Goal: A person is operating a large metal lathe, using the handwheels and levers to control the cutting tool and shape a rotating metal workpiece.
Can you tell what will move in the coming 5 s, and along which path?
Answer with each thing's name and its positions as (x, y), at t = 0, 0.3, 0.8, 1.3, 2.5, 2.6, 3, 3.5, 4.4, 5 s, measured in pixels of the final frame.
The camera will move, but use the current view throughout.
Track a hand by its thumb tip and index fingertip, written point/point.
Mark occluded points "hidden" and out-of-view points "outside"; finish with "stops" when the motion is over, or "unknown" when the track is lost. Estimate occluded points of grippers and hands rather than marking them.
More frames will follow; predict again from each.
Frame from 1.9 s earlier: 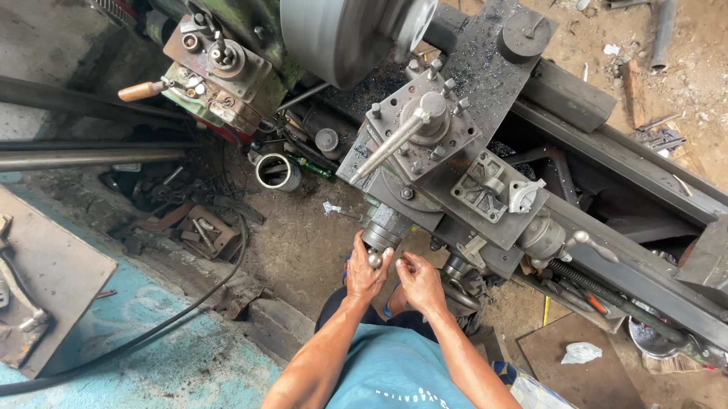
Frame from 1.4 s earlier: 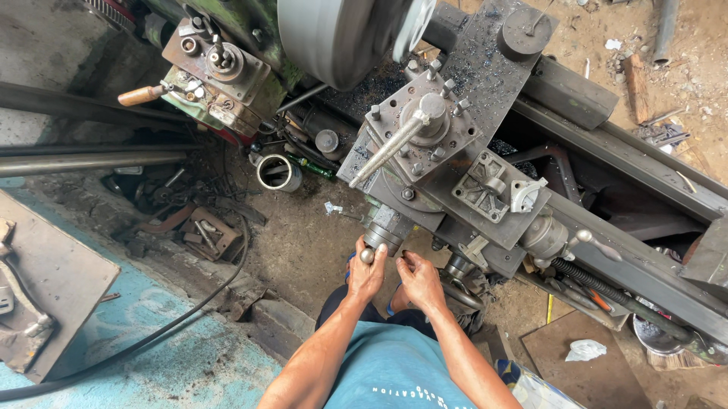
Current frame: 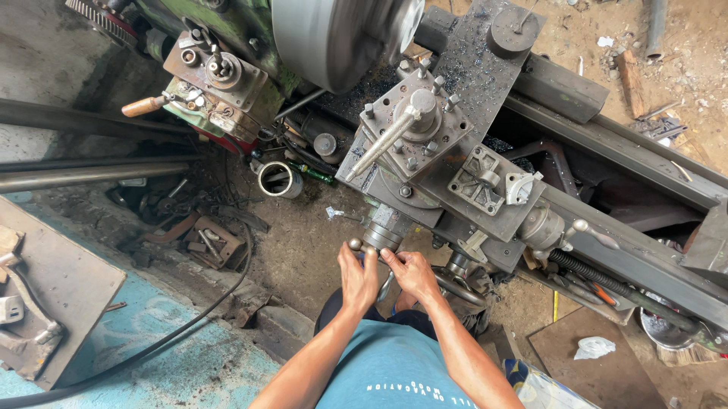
left hand: (373, 250)/(346, 244) (399, 283)/(359, 241) (391, 283)/(360, 241) (387, 276)/(365, 241) (367, 273)/(371, 265) (365, 271)/(371, 262) (363, 271)/(374, 258) (362, 261)/(352, 218) (378, 266)/(364, 231) (384, 257)/(371, 239)
right hand: (384, 250)/(392, 273) (380, 249)/(389, 274) (379, 248)/(386, 270) (375, 240)/(377, 247) (381, 246)/(382, 243) (383, 245)/(382, 249) (384, 248)/(387, 259) (376, 242)/(392, 257) (373, 241)/(393, 256) (384, 247)/(401, 254)

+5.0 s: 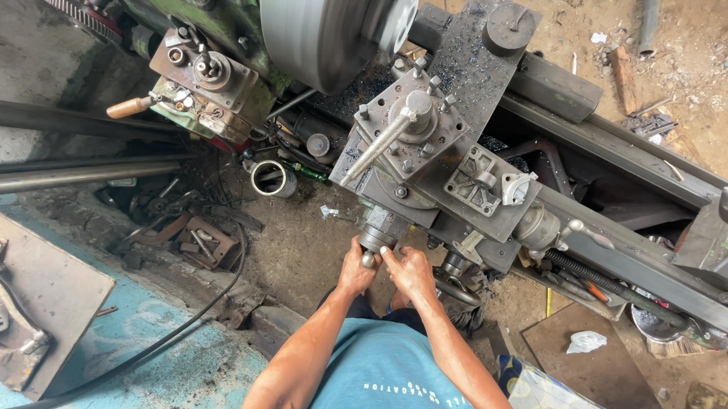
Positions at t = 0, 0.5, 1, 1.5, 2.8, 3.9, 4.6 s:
left hand: (379, 257)/(366, 240) (377, 257)/(369, 245) (379, 254)/(375, 251) (383, 252)/(378, 259) (360, 246)/(382, 263) stops
right hand: (379, 248)/(396, 255) (384, 249)/(399, 251) (372, 241)/(375, 242) (365, 239)/(370, 248) (355, 243)/(381, 250) (359, 249)/(379, 255) (363, 248)/(380, 254)

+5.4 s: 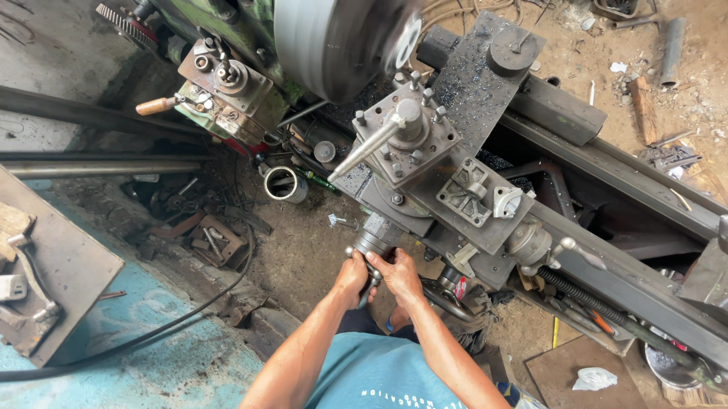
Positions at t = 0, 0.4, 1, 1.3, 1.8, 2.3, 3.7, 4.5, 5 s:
left hand: (359, 252)/(375, 270) (360, 255)/(372, 270) (357, 253)/(372, 269) (359, 253)/(370, 270) (357, 252)/(369, 271) (360, 252)/(368, 271) (363, 272)/(365, 267) stops
right hand: (363, 253)/(376, 257) (367, 257)/(373, 258) (364, 252)/(364, 247) stops

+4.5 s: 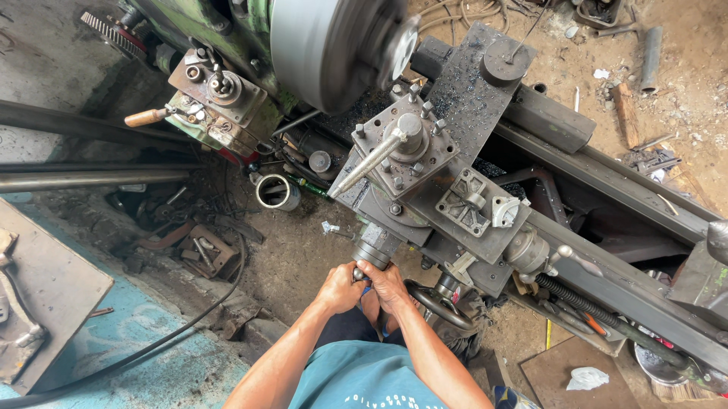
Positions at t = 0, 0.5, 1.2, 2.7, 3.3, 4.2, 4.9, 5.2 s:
left hand: (364, 281)/(364, 278) (363, 284)/(363, 278) (361, 281)/(362, 281) (350, 280)/(358, 280) stops

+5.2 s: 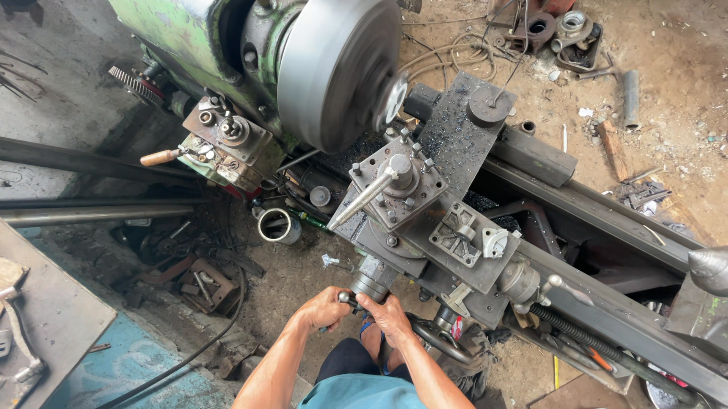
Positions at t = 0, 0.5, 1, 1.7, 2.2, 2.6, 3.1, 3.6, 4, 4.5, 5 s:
left hand: (345, 312)/(351, 311) (346, 311)/(351, 310) (345, 311)/(351, 310) (343, 309)/(344, 310) (339, 307)/(348, 308) (344, 305)/(336, 269) (366, 321)/(352, 279) (365, 312)/(351, 275) stops
right hand: (358, 296)/(359, 295) (363, 293)/(362, 300) (362, 295)/(359, 297) (359, 294)/(360, 297) (358, 291)/(365, 310) (350, 290)/(368, 307) (357, 286)/(378, 306) (365, 291)/(380, 311) stops

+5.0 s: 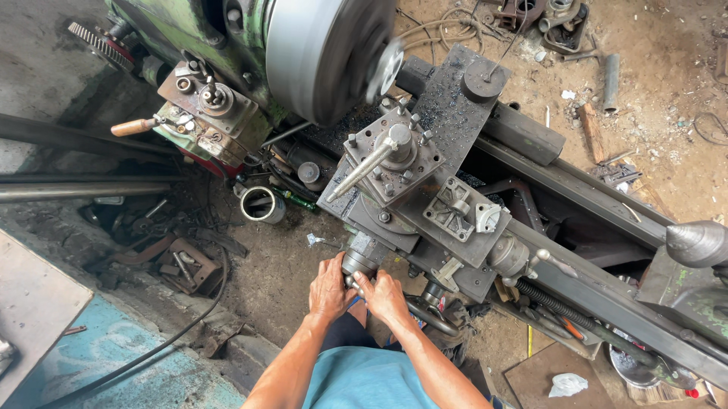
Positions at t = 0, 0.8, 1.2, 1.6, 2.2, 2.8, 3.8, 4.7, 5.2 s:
right hand: (356, 273)/(370, 289) (358, 271)/(372, 286) (357, 268)/(371, 285) (353, 270)/(367, 287) (350, 270)/(361, 289) (352, 270)/(361, 286) (351, 269)/(357, 268) stops

